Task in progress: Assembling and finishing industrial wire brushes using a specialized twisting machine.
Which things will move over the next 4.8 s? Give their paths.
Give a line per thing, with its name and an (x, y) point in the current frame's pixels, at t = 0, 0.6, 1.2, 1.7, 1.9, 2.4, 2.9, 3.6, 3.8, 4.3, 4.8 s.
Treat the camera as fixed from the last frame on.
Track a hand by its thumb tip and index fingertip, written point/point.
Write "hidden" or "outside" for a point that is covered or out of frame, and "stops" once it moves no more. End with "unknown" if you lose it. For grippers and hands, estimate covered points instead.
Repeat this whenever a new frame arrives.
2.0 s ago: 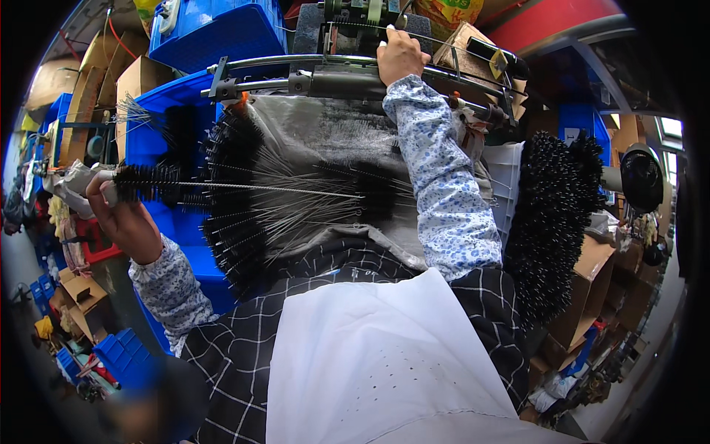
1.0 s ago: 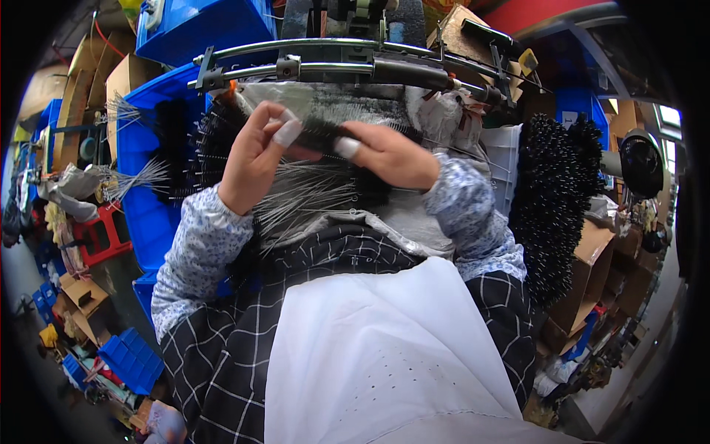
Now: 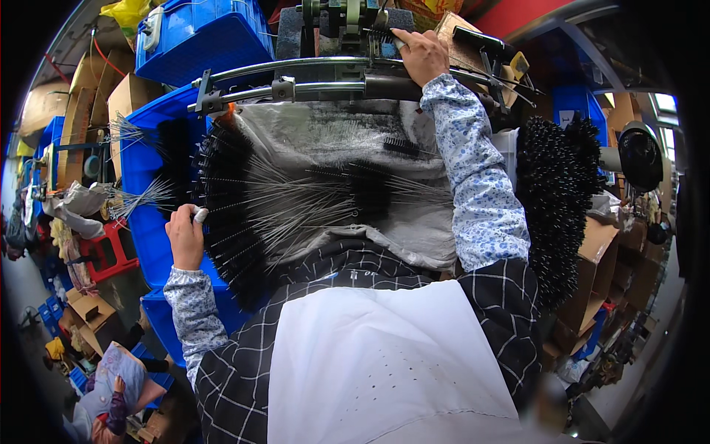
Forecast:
black bristle brush with wire stem: (390, 37) (393, 31) (375, 29) (340, 25) (351, 26) (410, 28) hidden hidden hidden hidden hidden
black bristle brush with wire stem: (226, 209) (121, 227) (133, 233) (138, 228) (150, 215) (199, 166) (303, 159) (385, 34) (380, 28) (394, 27) (356, 27)
black bristle brush with wire stem: hidden hidden hidden hidden hidden hidden hidden (218, 191) (203, 183) (160, 194) (160, 191)
metal sliding carriage with cylindrical sleeve: (402, 87) (402, 87) (378, 84) (337, 84) (348, 84) (411, 84) (396, 86) (396, 86) (396, 86) (391, 84) (355, 82)
left hand: (202, 212)/(196, 211) (77, 244)/(81, 227) (83, 245)/(91, 226) (86, 243)/(90, 225) (99, 227)/(95, 209) (145, 163)/(153, 156) (263, 148)/(265, 143) (194, 190)/(191, 194) (180, 180)/(180, 184) (116, 198)/(121, 191) (115, 191)/(117, 186)
right hand: (402, 43)/(395, 32) (413, 38)/(397, 22) (404, 45)/(409, 29) (367, 41)/(372, 28) (378, 42)/(381, 30) (446, 32)/(450, 26) (330, 157)/(319, 147) (398, 43)/(393, 31) (409, 38)/(395, 26) (413, 47)/(420, 31) (381, 42)/(385, 28)

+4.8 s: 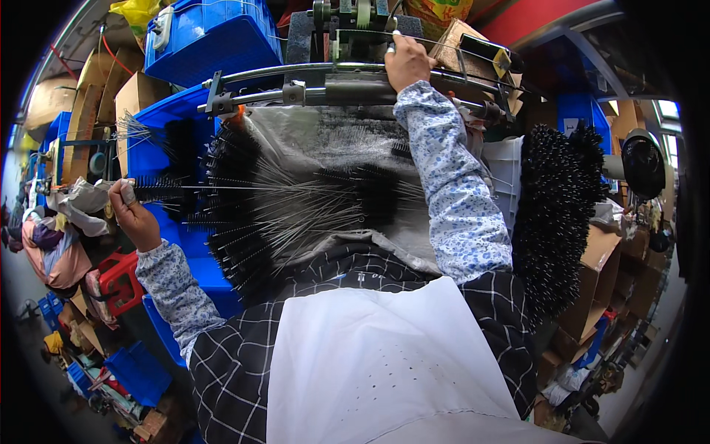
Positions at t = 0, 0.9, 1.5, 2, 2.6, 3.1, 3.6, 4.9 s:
black bristle brush with wire stem: (366, 33) (422, 50) hidden hidden hidden hidden hidden hidden
black bristle brush with wire stem: (169, 190) (169, 180) (255, 206) (452, 41) (391, 37) (386, 37) (406, 35) (415, 37)
black bristle brush with wire stem: hidden hidden hidden hidden (209, 225) (199, 216) (192, 197) (187, 145)
metal sliding carriage with cylindrical sleeve: (364, 88) (384, 89) (402, 94) (402, 94) (402, 94) (402, 94) (403, 93) (414, 90)
left hand: (123, 188)/(126, 183) (121, 173)/(119, 160) (214, 207)/(217, 181) (184, 197)/(185, 194) (185, 221)/(187, 230) (162, 212)/(163, 209) (144, 188)/(153, 177) (133, 149)/(127, 133)
right hand: (390, 49)/(394, 35) (437, 48)/(436, 45) (268, 217)/(244, 187) (449, 36)/(426, 30) (404, 48)/(399, 35) (409, 46)/(394, 32) (423, 56)/(434, 39) (448, 40)/(452, 35)

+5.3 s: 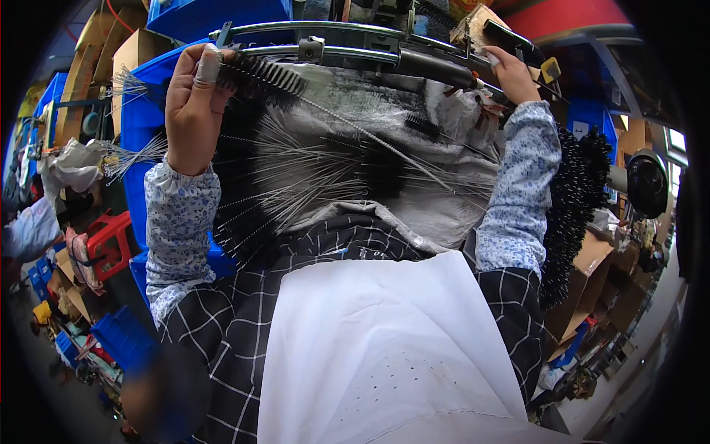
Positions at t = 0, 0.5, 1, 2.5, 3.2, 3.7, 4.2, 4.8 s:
black bristle brush with wire stem: (272, 81) (285, 89) (437, 23) (386, 1) (443, 13) hidden hidden hidden
black bristle brush with wire stem: hidden hidden (230, 143) (115, 173) (183, 111) (341, 102) (428, 14) (428, 9)
black bristle brush with wire stem: hidden hidden hidden hidden hidden hidden (231, 140) (204, 135)
metal sliding carriage with cylindrical sleeve: (437, 69) (437, 70) (437, 70) (376, 55) (438, 67) (432, 67) (432, 67) (424, 67)
left hand: (203, 57)/(220, 49) (228, 67)/(248, 58) (206, 138)/(204, 137) (63, 187)/(70, 174) (130, 112)/(141, 109) (297, 90)/(299, 96) (210, 138)/(208, 137) (174, 128)/(178, 127)
right hand: (494, 59)/(487, 46) (486, 115)/(468, 98) (450, 30)/(450, 20) (414, 20)/(420, 7) (478, 24)/(485, 17) (392, 118)/(376, 106) (438, 25)/(435, 12) (451, 33)/(463, 18)

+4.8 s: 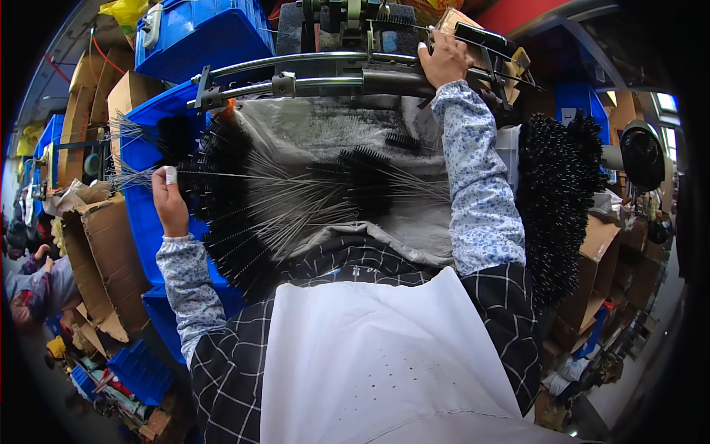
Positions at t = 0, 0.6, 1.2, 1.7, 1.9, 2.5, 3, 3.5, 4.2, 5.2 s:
black bristle brush with wire stem: (397, 23) (362, 23) (411, 27) (404, 102) hidden hidden hidden hidden hidden hidden
black bristle brush with wire stem: (200, 173) (95, 225) (143, 162) (267, 120) (323, 138) (398, 29) (401, 21) (386, 25) (378, 24) hidden
black bristle brush with wire stem: hidden hidden hidden hidden hidden (225, 157) (154, 165) (63, 221) (123, 166) (348, 87)
metal sliding carriage with cylindrical sleeve: (399, 83) (359, 80) (413, 80) (408, 82) (408, 82) (408, 82) (405, 83) (386, 81) (380, 79) (406, 83)
left hand: (172, 169)/(175, 166) (79, 227)/(59, 227) (115, 177)/(98, 169) (214, 106)/(225, 95) (286, 126)/(289, 121) (207, 153)/(204, 151) (127, 157)/(129, 152) (45, 213)/(41, 215) (79, 172)/(80, 157) (261, 92)/(265, 85)
right hand: (422, 44)/(433, 26) (390, 38)/(394, 24) (431, 35)/(436, 27) (450, 111)/(437, 97) (351, 136)/(342, 127) (411, 38)/(406, 27) (427, 44)/(437, 27) (412, 42)/(417, 26) (405, 40)/(409, 27) (370, 89)/(363, 90)

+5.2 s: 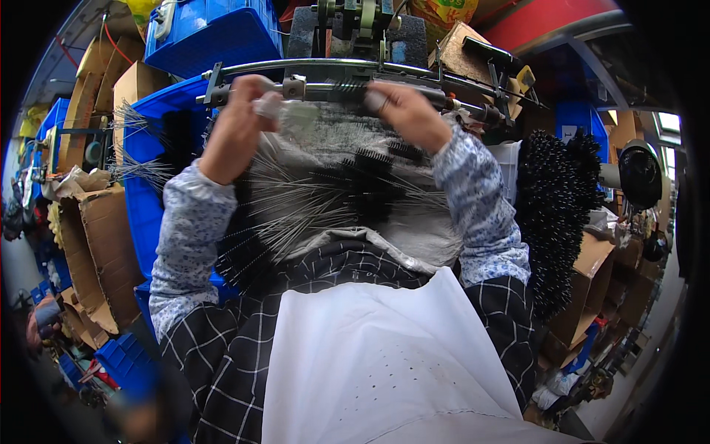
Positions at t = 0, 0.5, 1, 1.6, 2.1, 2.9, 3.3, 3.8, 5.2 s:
black bristle brush with wire stem: (351, 94) (397, 40) (405, 34) (367, 30) (394, 33) hidden hidden hidden hidden
black bristle brush with wire stem: hidden (225, 134) (105, 133) (102, 168) (137, 137) (332, 123) (404, 39) (403, 27) (399, 34)
black bristle brush with wire stem: hidden hidden hidden hidden hidden hidden (227, 186) (216, 172) (144, 154)
metal sliding carriage with cylindrical sleeve: (408, 94) (408, 94) (403, 91) (364, 86) (396, 88) (409, 92) (409, 92) (409, 92) (400, 87)
left hand: (266, 96)/(270, 89) (207, 121)/(202, 125) (72, 140)/(68, 130) (62, 182)/(57, 170) (88, 149)/(87, 135) (286, 118)/(292, 117) (208, 186)/(206, 184) (188, 167)/(191, 167) (104, 161)/(102, 148)
right hand: (372, 97)/(365, 98) (412, 48)/(406, 37) (429, 55)/(438, 37) (394, 47)/(398, 34) (419, 51)/(424, 39) (352, 129)/(341, 125) (418, 49)/(416, 38) (422, 46)/(415, 26) (425, 49)/(429, 39)

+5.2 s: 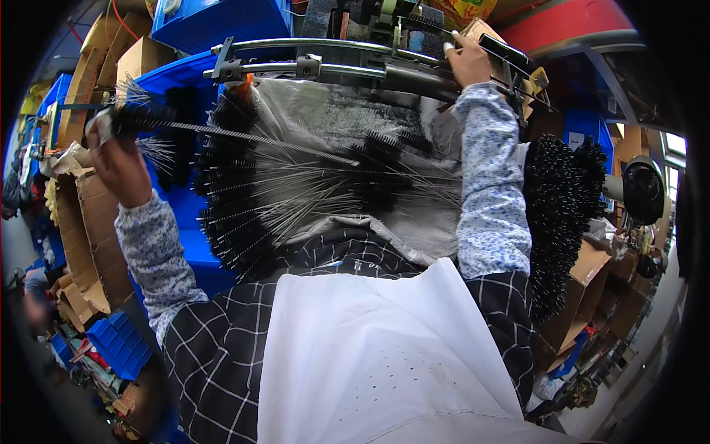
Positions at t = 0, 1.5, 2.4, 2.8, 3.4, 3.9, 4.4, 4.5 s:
black bristle brush with wire stem: (151, 121) (424, 24) (378, 16) (416, 25) (427, 82) hidden hidden hidden
black bristle brush with wire stem: hidden (188, 123) (93, 152) (121, 119) (283, 72) (430, 30) (422, 26) (423, 29)
black bristle brush with wire stem: hidden hidden hidden hidden hidden (242, 111) (178, 105) (188, 104)
metal sliding carriage with cylindrical sleeve: (419, 79) (426, 85) (370, 71) (407, 77) (427, 84) stops
left hand: (108, 127)/(107, 113) (152, 115)/(154, 110) (71, 149)/(64, 141) (96, 119)/(88, 111) (241, 55)/(256, 51) (228, 91)/(224, 90) (140, 89)/(147, 82) (145, 90)/(154, 78)
right hand: (449, 44)/(454, 35) (445, 38)/(432, 21) (409, 35)/(415, 25) (439, 46)/(446, 34) (466, 100)/(461, 86) (442, 44)/(442, 34) (441, 42)/(433, 27) (451, 44)/(436, 26)

